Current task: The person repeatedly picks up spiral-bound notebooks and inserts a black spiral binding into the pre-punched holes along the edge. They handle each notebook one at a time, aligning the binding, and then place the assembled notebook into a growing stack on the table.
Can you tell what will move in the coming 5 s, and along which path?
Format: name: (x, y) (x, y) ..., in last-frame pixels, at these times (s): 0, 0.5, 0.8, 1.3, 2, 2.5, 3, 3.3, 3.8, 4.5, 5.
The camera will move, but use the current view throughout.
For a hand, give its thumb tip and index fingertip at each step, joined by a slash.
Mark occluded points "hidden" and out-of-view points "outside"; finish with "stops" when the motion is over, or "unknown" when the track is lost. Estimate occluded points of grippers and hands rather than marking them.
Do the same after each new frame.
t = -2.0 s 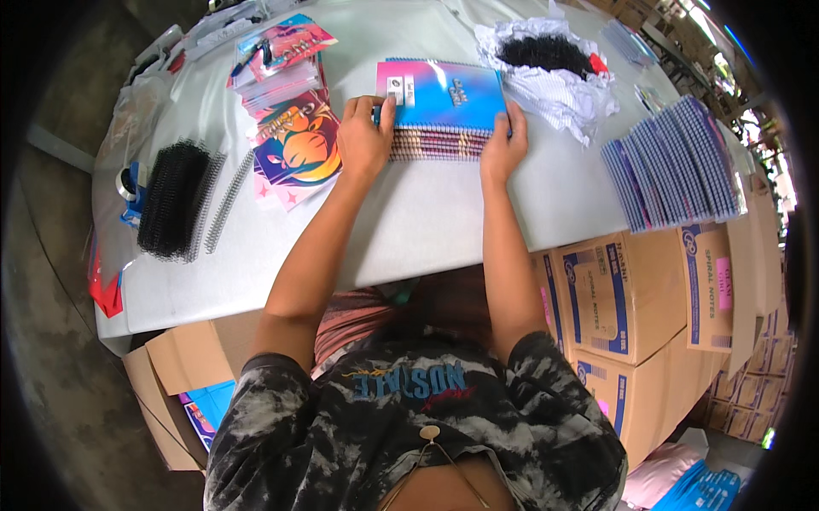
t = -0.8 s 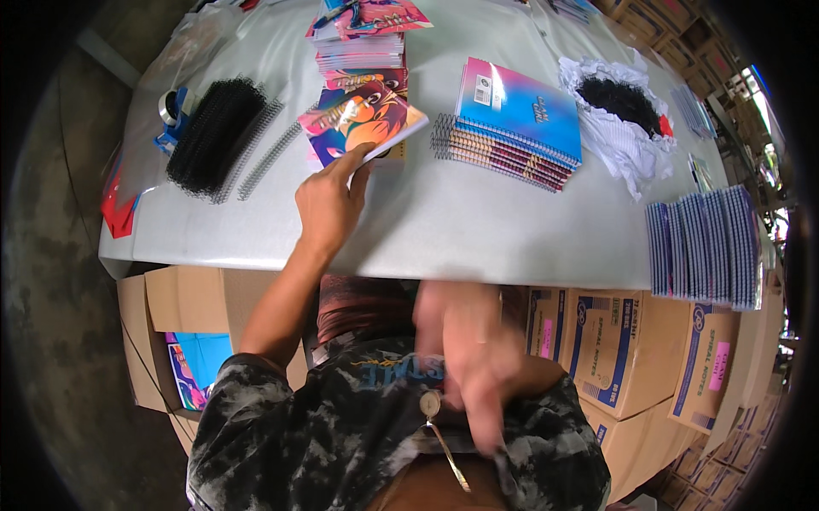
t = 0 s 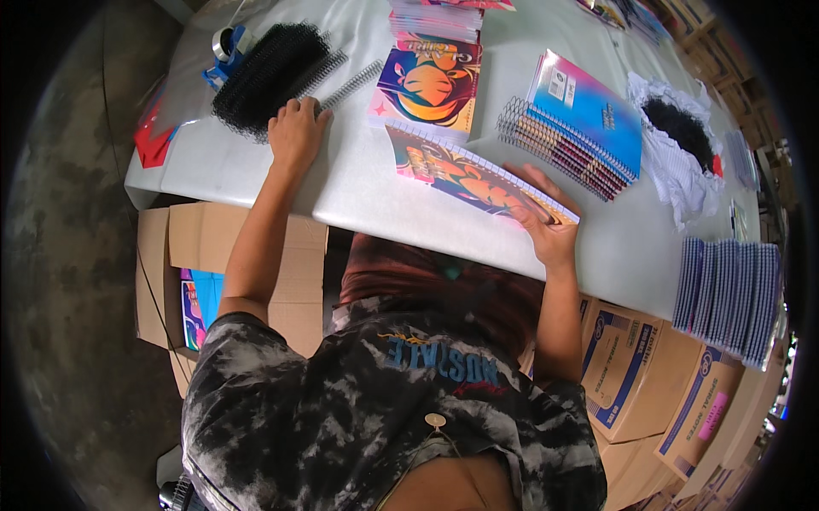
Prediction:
Glam Girl notebook with cartoon front and blue back: (476, 181) (488, 170) (486, 167) (488, 162) (508, 166) (504, 163) (504, 165) (502, 166) (488, 170) (483, 184) (450, 201)
black spiral binding coil: (335, 96) (341, 90) (342, 125) (381, 104) (386, 170) (381, 115) (354, 138) (385, 84) (418, 100) (413, 107) (357, 126)
left hand: (321, 112)/(313, 106) (302, 79)/(315, 64) (356, 117)/(360, 108) (398, 105)/(397, 113) (369, 162)/(386, 122) (397, 106)/(399, 112) (400, 90)/(401, 105) (408, 96)/(403, 88) (425, 101)/(431, 80) (432, 121)/(437, 39) (394, 196)/(362, 125)
right hand: (518, 200)/(520, 177) (532, 198)/(537, 175) (531, 193)/(534, 167) (532, 186)/(536, 162) (551, 194)/(560, 168) (544, 188)/(550, 164) (543, 190)/(544, 169) (541, 192)/(544, 168) (530, 197)/(530, 172) (518, 212)/(517, 185) (485, 220)/(478, 197)

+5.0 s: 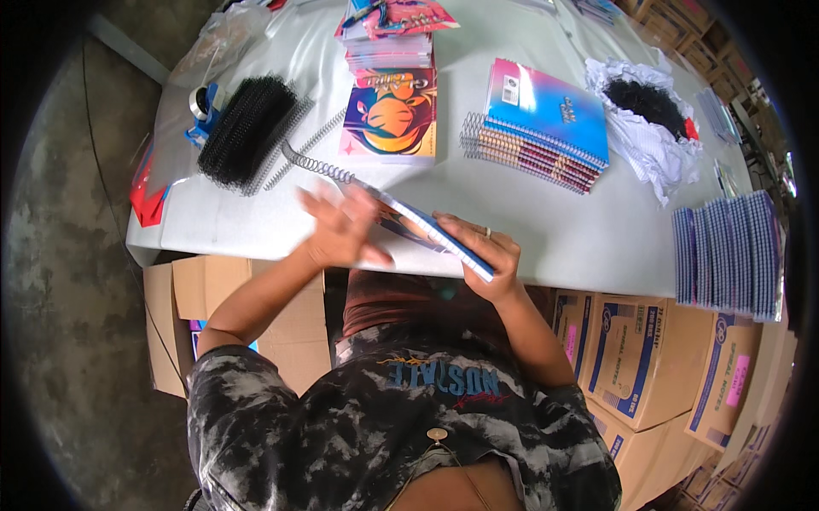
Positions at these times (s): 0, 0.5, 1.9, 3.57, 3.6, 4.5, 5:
Glam Girl notebook with cartoon front and blue back: (420, 226) (414, 233) (404, 223) (486, 237) (489, 237) (540, 110) (548, 109)
black spiral binding coil: (326, 170) (356, 192) (381, 201) (507, 194) (508, 194) (548, 77) (554, 74)
left hand: (373, 230)/(331, 168) (387, 230)/(337, 164) (418, 257)/(373, 181) (462, 171)/(467, 162) (465, 171)/(469, 162) (489, 96)/(477, 109) (391, 154)/(389, 128)
right hand: (457, 238)/(445, 218) (445, 245)/(432, 224) (425, 227)/(413, 206) (474, 188)/(487, 179) (475, 188)/(488, 180) (596, 139)/(596, 156) (596, 151)/(605, 155)

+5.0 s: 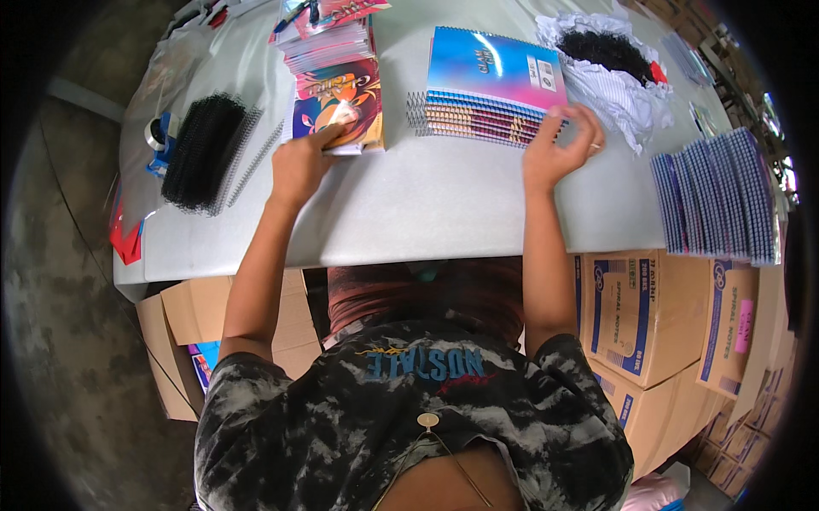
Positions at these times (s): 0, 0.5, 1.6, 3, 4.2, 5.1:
Glam Girl notebook with cartoon front and blue back: (338, 112) (366, 168) (378, 173) (370, 176) (365, 197) (355, 232)
black spiral binding coil: (255, 164) (255, 164) (252, 158) (269, 156) (290, 154) (294, 205)
left hand: (341, 148)/(336, 123) (314, 174)/(278, 137) (262, 137)/(279, 138) (289, 160)/(291, 131) (327, 157)/(287, 90) (322, 184)/(214, 140)
right hand: (551, 107)/(562, 110) (436, 178)/(428, 158) (447, 175)/(441, 150) (443, 180)/(432, 160) (435, 202)/(414, 177) (395, 232)/(381, 210)

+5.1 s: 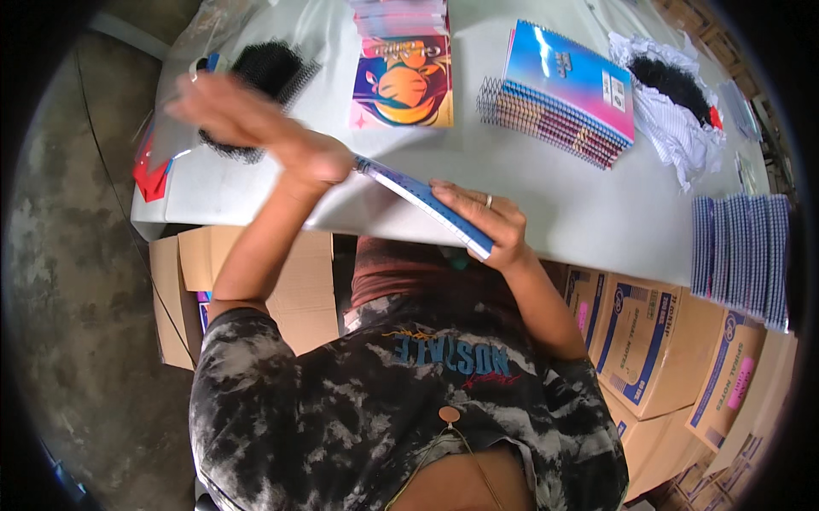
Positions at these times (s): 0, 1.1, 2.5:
Glam Girl notebook with cartoon front and blue back: (422, 204) (432, 190) (477, 186)
black spiral binding coil: (361, 164) (363, 136) (517, 143)
left hand: (388, 148)/(280, 79) (425, 258)/(400, 180) (461, 124)/(466, 113)
right hand: (449, 213)/(442, 188) (453, 197)/(441, 170) (494, 152)/(500, 135)

